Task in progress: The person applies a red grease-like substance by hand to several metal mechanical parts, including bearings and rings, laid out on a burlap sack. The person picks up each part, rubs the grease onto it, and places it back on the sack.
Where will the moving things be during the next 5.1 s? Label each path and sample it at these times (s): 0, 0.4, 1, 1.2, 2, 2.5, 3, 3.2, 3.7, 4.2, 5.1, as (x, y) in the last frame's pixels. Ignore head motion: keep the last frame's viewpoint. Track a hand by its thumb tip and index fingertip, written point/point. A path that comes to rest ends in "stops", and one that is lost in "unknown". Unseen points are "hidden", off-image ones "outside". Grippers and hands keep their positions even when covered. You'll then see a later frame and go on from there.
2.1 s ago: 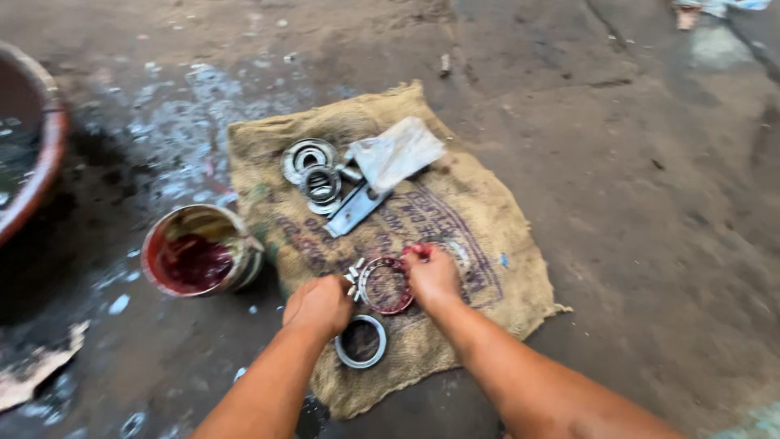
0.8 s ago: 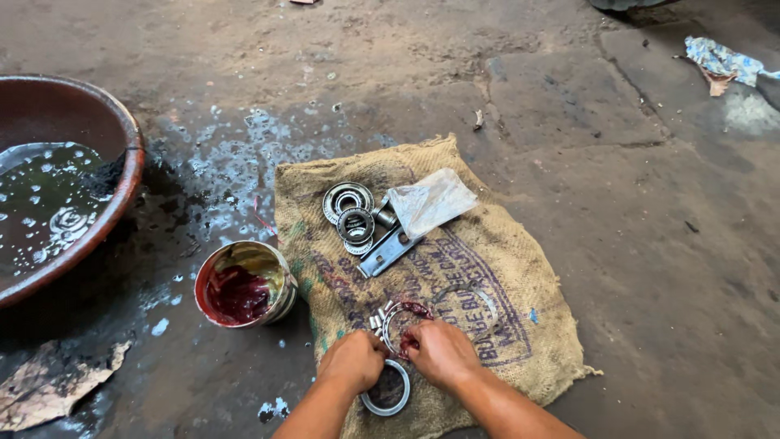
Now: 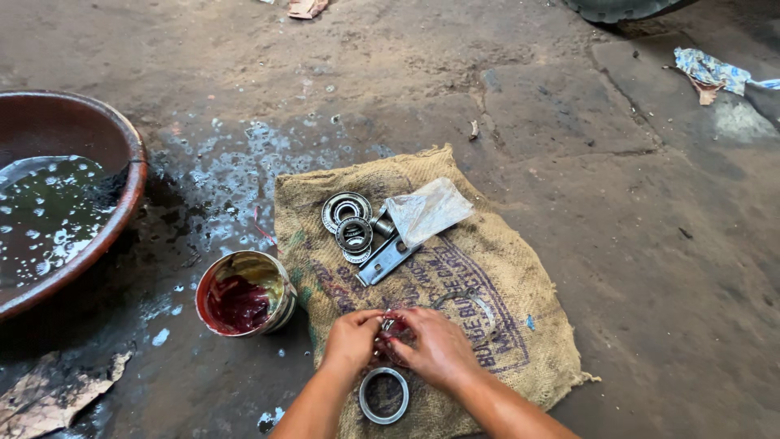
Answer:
greased bearing cage ring: (397, 339) (397, 339) (403, 334) (402, 335) (399, 334) (359, 356) stops
left hand: (378, 320)/(386, 315) (384, 324)/(396, 334) (375, 349)/(369, 349) (377, 354)/(374, 353) (377, 355)/(374, 354) (326, 335)/(319, 337) (325, 348)/(320, 347) (327, 349)/(321, 348) (331, 348)/(323, 350) (330, 343)/(322, 344) (339, 312)/(351, 312)
right hand: (396, 342)/(400, 320) (394, 339)/(402, 325) (395, 363)/(401, 351) (394, 364)/(400, 358) (401, 352)/(404, 342) (384, 310)/(388, 297) (360, 342)/(356, 333) (365, 343)/(361, 331) (356, 352)/(354, 343) (362, 354)/(360, 343) (353, 325)/(348, 313)

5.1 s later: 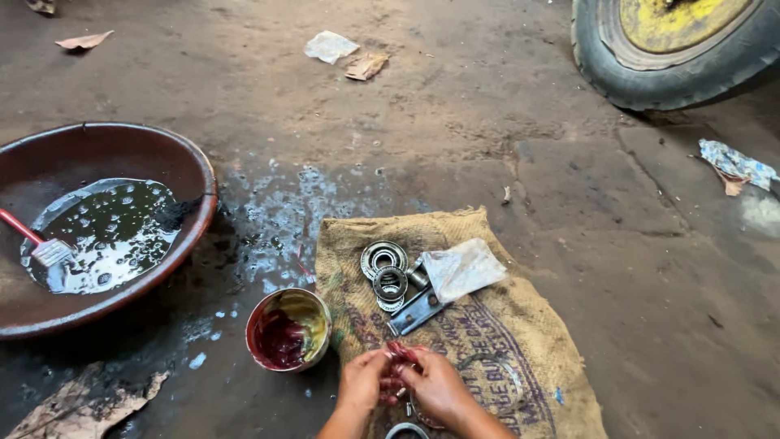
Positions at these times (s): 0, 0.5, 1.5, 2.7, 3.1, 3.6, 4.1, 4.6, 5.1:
greased bearing cage ring: (427, 410) (427, 410) (427, 410) (427, 410) (459, 387) (450, 385) (443, 390) (441, 385) (440, 382)
left hand: (382, 352)/(392, 353) (380, 350)/(391, 350) (382, 348)/(400, 352) (417, 366)/(424, 372) (416, 392)/(415, 387) (412, 401)/(416, 393) (414, 402)/(413, 394) (420, 406)/(412, 392) (418, 398)/(413, 387)
right hand: (402, 367)/(396, 355) (429, 333)/(432, 340) (421, 372)/(417, 352) (441, 371)/(441, 363) (436, 398)/(434, 390) (434, 400)/(436, 393) (450, 378)/(449, 370) (439, 399)/(433, 388) (434, 391)/(436, 379)

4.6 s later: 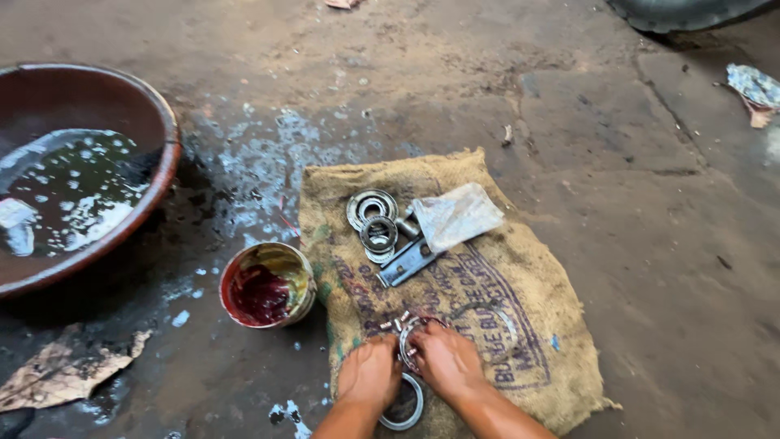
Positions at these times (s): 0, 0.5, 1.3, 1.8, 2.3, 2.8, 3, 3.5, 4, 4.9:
small steel roller: hidden hidden hidden hidden hidden hidden hidden (421, 281) (423, 320) (412, 320)
left hand: (399, 364)/(391, 350) (398, 356)/(394, 345) (394, 358)/(391, 348) (395, 358)/(393, 352) (396, 362)/(392, 355) (402, 354)/(394, 353) (394, 353)/(391, 345) (417, 278)/(419, 274) (420, 319)/(423, 326) (410, 324)/(417, 340)
right hand: (418, 356)/(413, 346) (415, 349)/(417, 337) (420, 358)/(412, 354) (415, 354)/(417, 350) (418, 342)/(424, 343) (428, 310)/(436, 308) (433, 308)/(438, 303) (428, 294)/(427, 283) (437, 335)/(434, 317) (429, 340)/(430, 326)

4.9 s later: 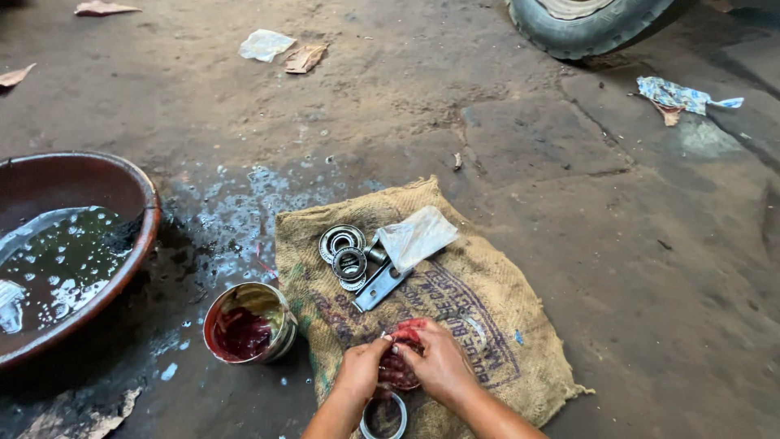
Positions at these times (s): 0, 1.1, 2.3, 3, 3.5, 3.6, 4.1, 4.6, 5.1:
left hand: (385, 341)/(394, 357) (380, 381)/(382, 377) (373, 375)/(364, 365) (366, 356)/(374, 351) (368, 350)/(377, 348) (370, 349)/(379, 348) (376, 373)/(377, 366) stops
right hand: (399, 349)/(399, 337) (395, 369)/(391, 365) (406, 334)/(411, 332) (381, 354)/(377, 339) (387, 343)/(381, 341) (385, 345)/(379, 341) (398, 365)/(398, 358) (390, 367)/(390, 364) (388, 366)/(395, 367)

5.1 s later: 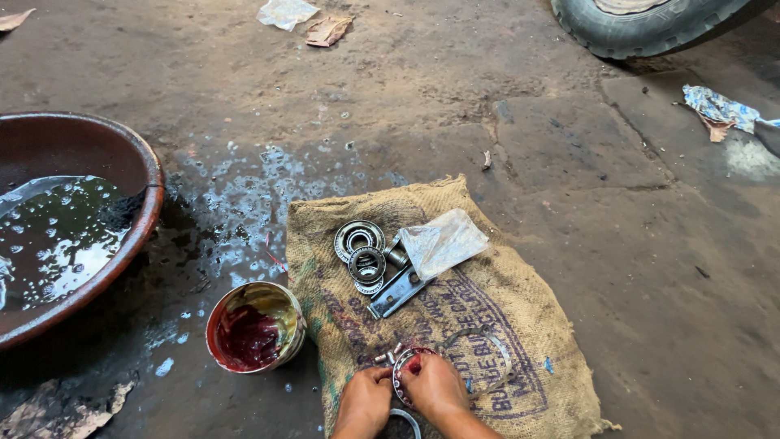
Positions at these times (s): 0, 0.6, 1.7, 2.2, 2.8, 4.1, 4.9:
small steel roller: hidden hidden (398, 345) (404, 339) (409, 331) hidden hidden
left hand: (387, 379)/(389, 370) (383, 375)/(382, 363) (388, 347)/(401, 350) (401, 341)/(407, 354) (409, 332)/(416, 343) (389, 368)/(390, 358) (386, 365)/(386, 354)
right hand: (402, 373)/(409, 373) (407, 365)/(412, 372) (408, 357)/(403, 336) (417, 355)/(417, 345) (424, 350)/(427, 339) (408, 364)/(409, 362) (413, 352)/(419, 357)

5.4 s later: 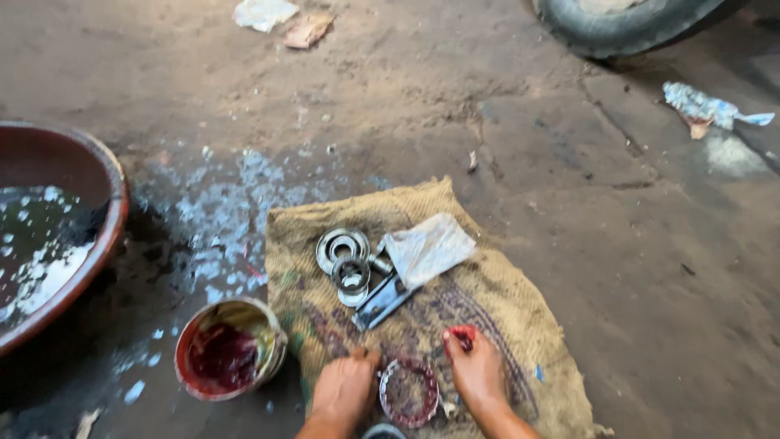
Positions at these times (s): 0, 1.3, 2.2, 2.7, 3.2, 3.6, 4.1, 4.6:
small steel roller: hidden (388, 369) (390, 352) (387, 352) hidden hidden hidden hidden
left hand: (367, 376)/(374, 362) (384, 365)/(388, 371) (388, 353)/(390, 354) (384, 349)/(390, 348) (362, 366)/(362, 361) (377, 379)/(377, 367) stops
right hand: (448, 336)/(453, 340) (401, 379)/(396, 367) (401, 372)/(395, 338) (399, 355)/(390, 355) (402, 381)/(408, 380) (395, 376)/(403, 373) (393, 373)/(403, 378) (395, 371)/(398, 380)

